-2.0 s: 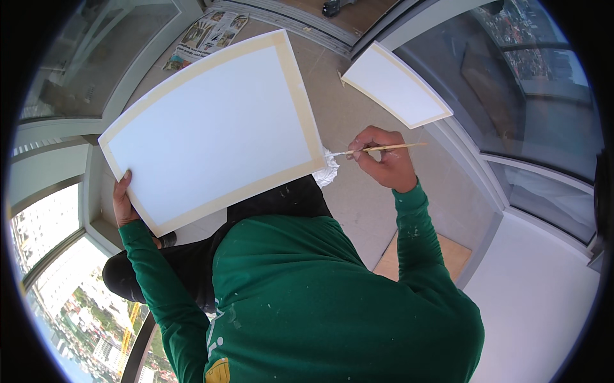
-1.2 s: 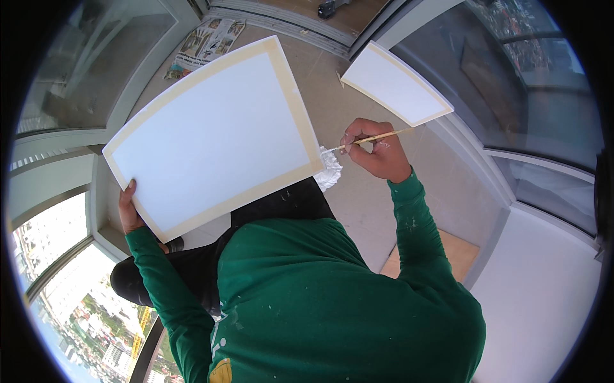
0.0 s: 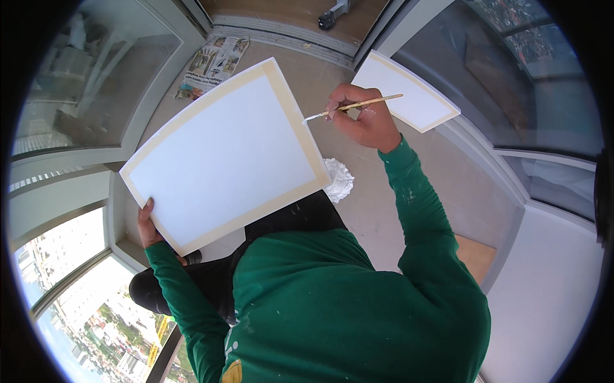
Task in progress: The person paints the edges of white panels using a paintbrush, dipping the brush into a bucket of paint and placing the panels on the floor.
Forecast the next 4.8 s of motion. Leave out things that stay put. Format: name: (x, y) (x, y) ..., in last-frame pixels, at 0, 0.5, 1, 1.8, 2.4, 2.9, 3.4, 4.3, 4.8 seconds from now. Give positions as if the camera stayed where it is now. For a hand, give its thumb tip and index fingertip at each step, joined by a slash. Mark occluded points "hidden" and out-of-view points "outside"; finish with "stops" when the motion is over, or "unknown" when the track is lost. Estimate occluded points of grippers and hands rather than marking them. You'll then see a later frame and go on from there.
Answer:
white panel with taped border: (228, 158) (228, 156) (229, 155) (233, 160) (233, 158) (245, 112) (298, 76) (389, 155) (412, 147)
thin wooden paintbrush: (353, 106) (336, 58) (329, 98) (366, 175) (368, 164) (356, 131) (358, 139) (407, 191) (417, 167)
left hand: (149, 199)/(154, 188) (151, 198)/(156, 186) (152, 199)/(158, 188) (155, 206)/(162, 193) (160, 202)/(168, 189) (181, 162)/(191, 147) (205, 139)/(216, 123) (301, 130)/(309, 136) (124, 173)/(143, 152)
right hand: (335, 114)/(335, 110) (317, 62)/(314, 57) (326, 94)/(310, 78) (370, 173)/(356, 155) (362, 160)/(355, 157) (335, 143)/(331, 132) (346, 127)/(344, 124) (412, 166)/(413, 171) (421, 152)/(421, 159)

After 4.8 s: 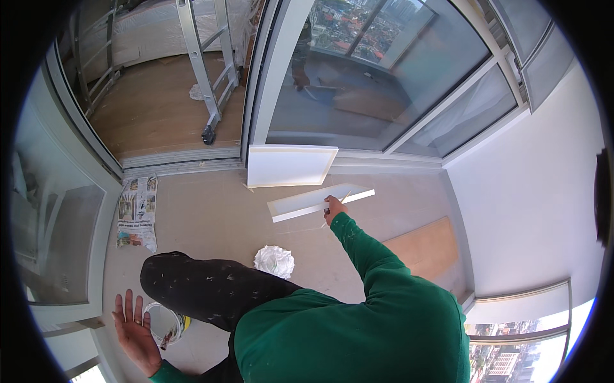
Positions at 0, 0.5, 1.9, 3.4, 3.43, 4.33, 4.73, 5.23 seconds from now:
white panel with taped border: (319, 201) (313, 196) (300, 177) (303, 173) stops
thin wooden paintbrush: (334, 212) (332, 201) hidden (186, 196) (188, 200) (151, 220) (215, 211) (274, 192)
white and yellow paint bucket: (165, 325) (165, 325) (165, 325) (164, 320) (162, 319) (188, 243) (214, 230) (270, 209)
left hand: (115, 312)/(122, 293) outside outside (146, 313)/(148, 316) (142, 312)/(145, 314) (165, 236)/(160, 229) (151, 297)/(145, 287) (219, 366)/(219, 361)
right hand: (330, 200)/(333, 204) (324, 188)/(326, 190) (311, 154)/(321, 169) (183, 193)/(176, 191) (185, 197)/(178, 195) (167, 232)/(159, 218) (214, 222)/(212, 209) (275, 197)/(277, 194)

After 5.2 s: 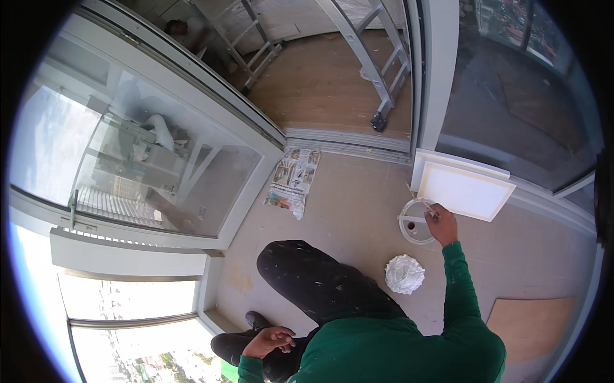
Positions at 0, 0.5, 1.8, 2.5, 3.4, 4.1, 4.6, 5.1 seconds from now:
thin wooden paintbrush: (427, 207) (406, 202) (414, 204) (417, 202) hidden hidden hidden hidden
left hand: (288, 340)/(292, 335) (322, 343)/(321, 333) (314, 331)/(312, 321) (310, 336)/(309, 326) outside (125, 376)/(107, 364) (60, 230)/(51, 236) (78, 205)/(78, 215)
right hand: (426, 213)/(429, 209) (409, 212)/(413, 205) (425, 203)/(420, 199) (428, 207)/(423, 200) (383, 201)/(381, 195) (216, 225)/(213, 221) (240, 225)/(237, 213) (249, 226)/(244, 212)

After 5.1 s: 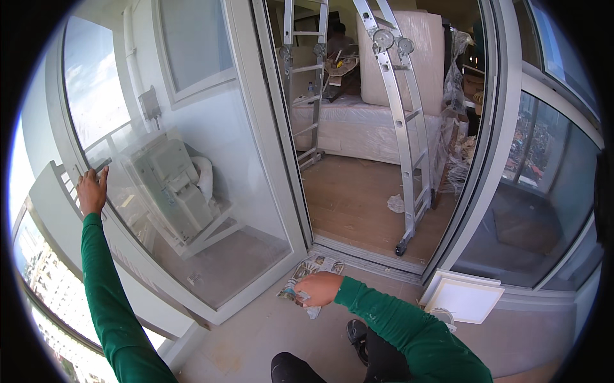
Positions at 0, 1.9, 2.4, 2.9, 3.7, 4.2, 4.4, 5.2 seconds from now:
right hand: (308, 307)/(301, 294) (364, 340)/(391, 314) (358, 352)/(376, 330) (267, 378)/(265, 369) (352, 291)/(334, 270) outside outside (334, 198)/(337, 198)

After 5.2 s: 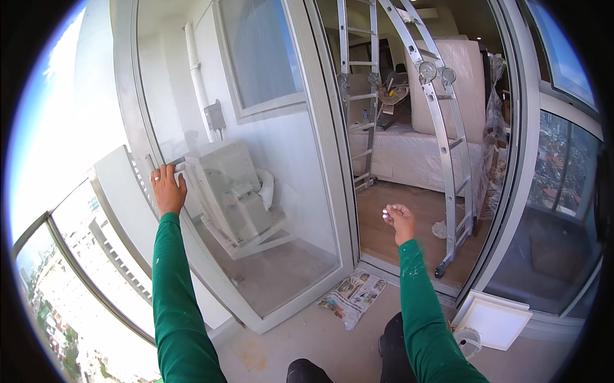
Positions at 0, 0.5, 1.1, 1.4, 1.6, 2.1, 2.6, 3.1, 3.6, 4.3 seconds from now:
left hand: (179, 175)/(173, 165) (182, 176)/(176, 168) (197, 165)/(186, 156) unknown
right hand: (387, 209)/(389, 210) (386, 244)/(384, 245) (418, 264)/(416, 264) (437, 261)/(435, 261) (437, 261)/(436, 259) (402, 253)/(401, 251) (418, 279)/(417, 277) (422, 284)/(420, 281) (414, 284)/(408, 280) outside

